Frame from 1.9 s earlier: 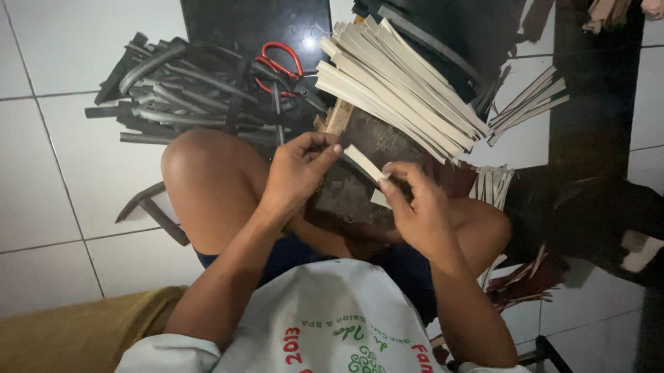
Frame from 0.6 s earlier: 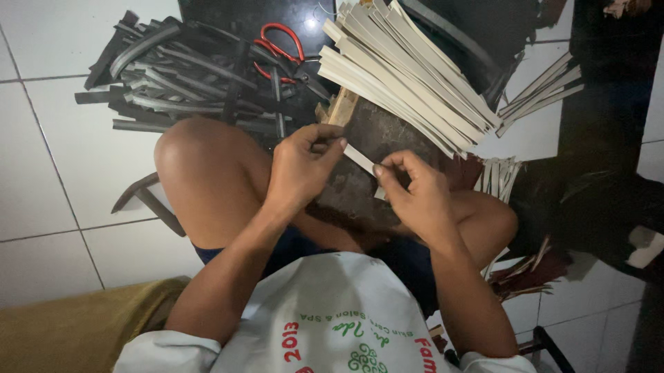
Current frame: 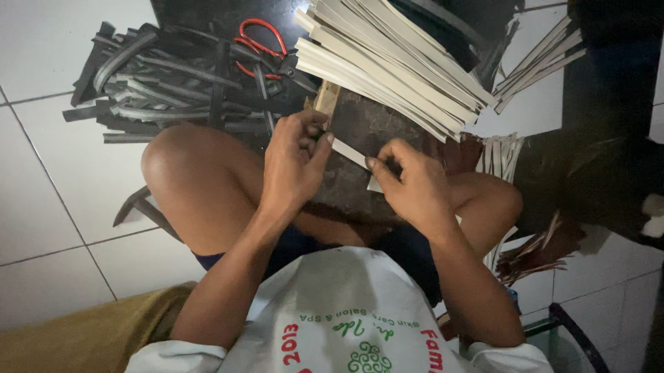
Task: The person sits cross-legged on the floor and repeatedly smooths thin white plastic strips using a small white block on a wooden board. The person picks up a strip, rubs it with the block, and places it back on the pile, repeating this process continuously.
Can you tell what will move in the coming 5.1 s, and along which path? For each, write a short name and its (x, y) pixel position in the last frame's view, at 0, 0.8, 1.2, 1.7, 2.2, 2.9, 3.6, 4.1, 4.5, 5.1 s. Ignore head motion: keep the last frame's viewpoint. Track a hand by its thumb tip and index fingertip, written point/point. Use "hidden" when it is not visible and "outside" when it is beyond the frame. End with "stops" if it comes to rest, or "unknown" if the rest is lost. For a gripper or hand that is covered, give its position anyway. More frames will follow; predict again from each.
thin white strip: (354, 155) (356, 159) (373, 170) (374, 171) (337, 141) (359, 155) (360, 155) (357, 153) stops
left hand: (329, 138)/(320, 117) (346, 186)/(356, 157) (352, 182)/(362, 164) (355, 185)/(368, 164) (346, 174)/(355, 149) (342, 172)/(354, 149) (344, 174)/(359, 150) (350, 180)/(367, 156) (348, 176)/(363, 154) (385, 207)/(379, 162)
right hand: (369, 161)/(382, 160) (371, 167)/(382, 160) (393, 179)/(398, 176) (387, 177)/(398, 174) (368, 156)/(380, 145) (394, 174)/(390, 158) (391, 172)/(395, 162) (393, 169)/(398, 163) (392, 168)/(397, 166) (400, 176)/(410, 168)

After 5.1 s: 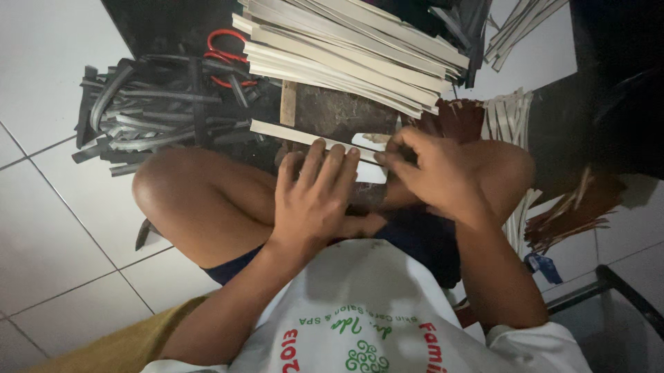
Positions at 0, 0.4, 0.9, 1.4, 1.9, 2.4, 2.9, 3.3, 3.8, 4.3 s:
thin white strip: (327, 144) (303, 136) (306, 139) (307, 137) (300, 136) (300, 136) (300, 136) (309, 126) (324, 137) (329, 168)
left hand: (366, 195)/(350, 150) (334, 177)/(340, 148) (353, 187)/(352, 153) (363, 200)/(357, 156) (373, 210)/(355, 156) (381, 215)/(366, 157) (371, 200)/(364, 157) (344, 193)/(345, 171) (354, 185)/(353, 188) (282, 116)/(292, 121)
right hand: (381, 159)/(393, 148) (361, 153)/(368, 143) (383, 160)/(389, 153) (380, 158)/(385, 147) (386, 162)/(393, 155) (390, 164)/(395, 151) (395, 186)/(383, 168) (379, 173)/(386, 162) (380, 209)/(375, 204) (389, 249)/(386, 248)

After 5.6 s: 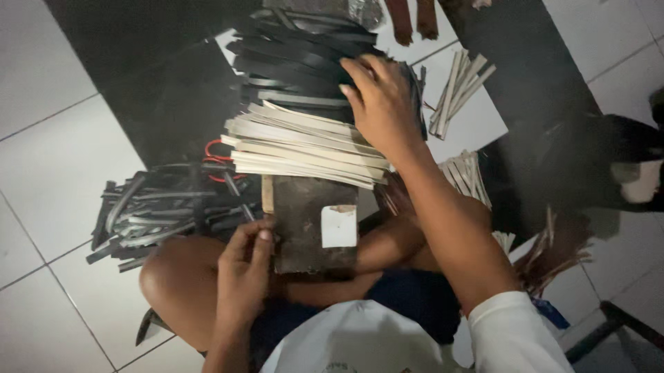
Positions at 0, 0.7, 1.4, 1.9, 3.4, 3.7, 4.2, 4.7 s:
thin white strip: hidden hidden hidden (296, 170) (302, 220) stops
thin black strip: (337, 75) (325, 159) (316, 225) (315, 225) hidden hidden hidden hidden
left hand: (265, 236)/(271, 228) (262, 225)/(260, 208) (267, 224)/(259, 208) (268, 222)/(266, 216) (272, 218)/(271, 211) (271, 217)/(271, 212) (273, 221)/(269, 211) (285, 250)/(280, 222)
right hand: (340, 84)/(342, 57) (312, 145)/(312, 140) (302, 163)/(303, 149) (315, 164)/(304, 152) (323, 220)/(326, 216) (322, 218)/(330, 210) (324, 224)/(334, 220) (321, 223)/(335, 221)

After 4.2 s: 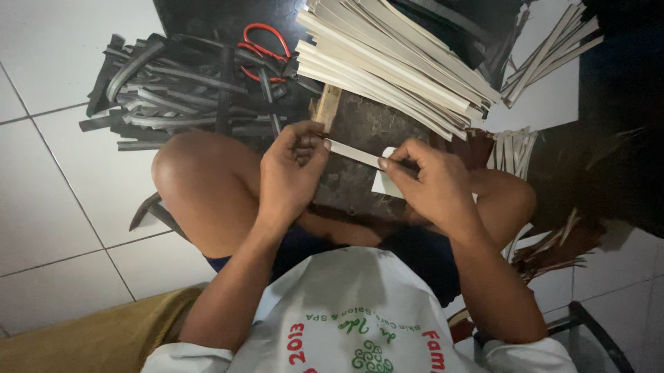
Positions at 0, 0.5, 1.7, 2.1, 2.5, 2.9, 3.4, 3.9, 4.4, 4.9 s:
thin white strip: (358, 154) (364, 157) (364, 155) (369, 157) (369, 158) (363, 156) (350, 150) (346, 150) (346, 151) (338, 150)
left hand: (327, 144)/(323, 132) (334, 181)/(339, 148) (347, 180)/(352, 147) (344, 177)/(359, 151) (377, 214)/(359, 159) (368, 188)/(372, 158) (361, 179)/(364, 156) (365, 191)/(375, 161) (387, 214)/(388, 172) (376, 193)/(381, 165)
right hand: (383, 164)/(393, 164) (380, 162)/(395, 165) (390, 163)/(398, 153) (391, 164)/(401, 161) (393, 165)/(403, 160) (398, 167)/(404, 159) (393, 165)/(398, 159) (399, 169)/(408, 164) (406, 175)/(412, 169) (404, 178)/(406, 170)

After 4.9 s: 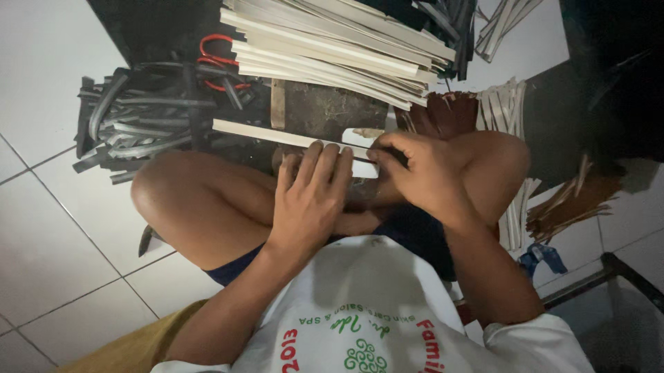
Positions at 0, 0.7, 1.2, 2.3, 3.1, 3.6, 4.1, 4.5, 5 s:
thin white strip: (299, 141) (294, 140) (298, 141) (310, 145) (352, 178) (429, 189) (579, 73) outside hidden
left hand: (346, 177)/(344, 148) (369, 199)/(356, 151) (383, 210)/(370, 154) (359, 188)/(362, 197) (272, 108)/(283, 115) (452, 124)/(446, 121) (372, 118)/(371, 78) (271, 165)/(273, 151) (287, 159)/(291, 144)
right hand: (373, 155)/(375, 147) (378, 157)/(380, 147) (392, 151)/(392, 140) (376, 200)/(377, 199) (427, 254)/(422, 257) (406, 234)/(406, 221) (543, 122)/(538, 112) (559, 23)/(572, 17) outside

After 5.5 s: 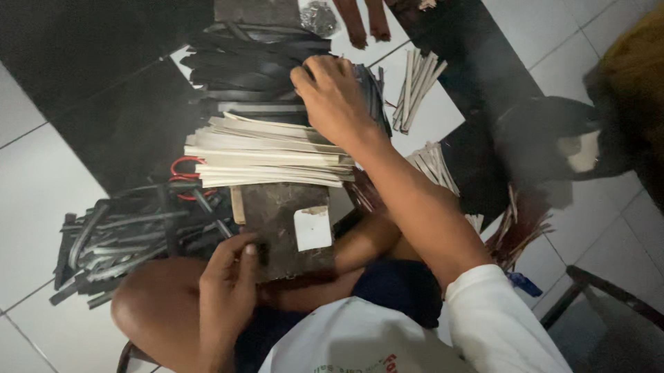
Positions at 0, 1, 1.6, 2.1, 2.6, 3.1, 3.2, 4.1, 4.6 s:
thin black strip: (285, 75) (295, 231) hidden hidden hidden hidden hidden hidden hidden
thin white strip: hidden (267, 168) (279, 223) (280, 224) (280, 227) (280, 226) (279, 228) (282, 230) (284, 232)
left hand: (252, 248)/(253, 235) (241, 236)/(225, 221) (244, 222)/(244, 210) (241, 226)/(246, 213) (244, 221)/(242, 215) (243, 220)/(242, 213) (244, 222)/(242, 214) (269, 253)/(262, 229) (279, 256)/(273, 230)
right hand: (300, 85)/(290, 70) (273, 158)/(268, 144) (306, 227)/(303, 220) (305, 228)/(304, 227) (302, 229)/(300, 225) (306, 228)/(311, 222) (301, 228)/(306, 220) (297, 231)/(307, 227) (300, 234)/(307, 227)

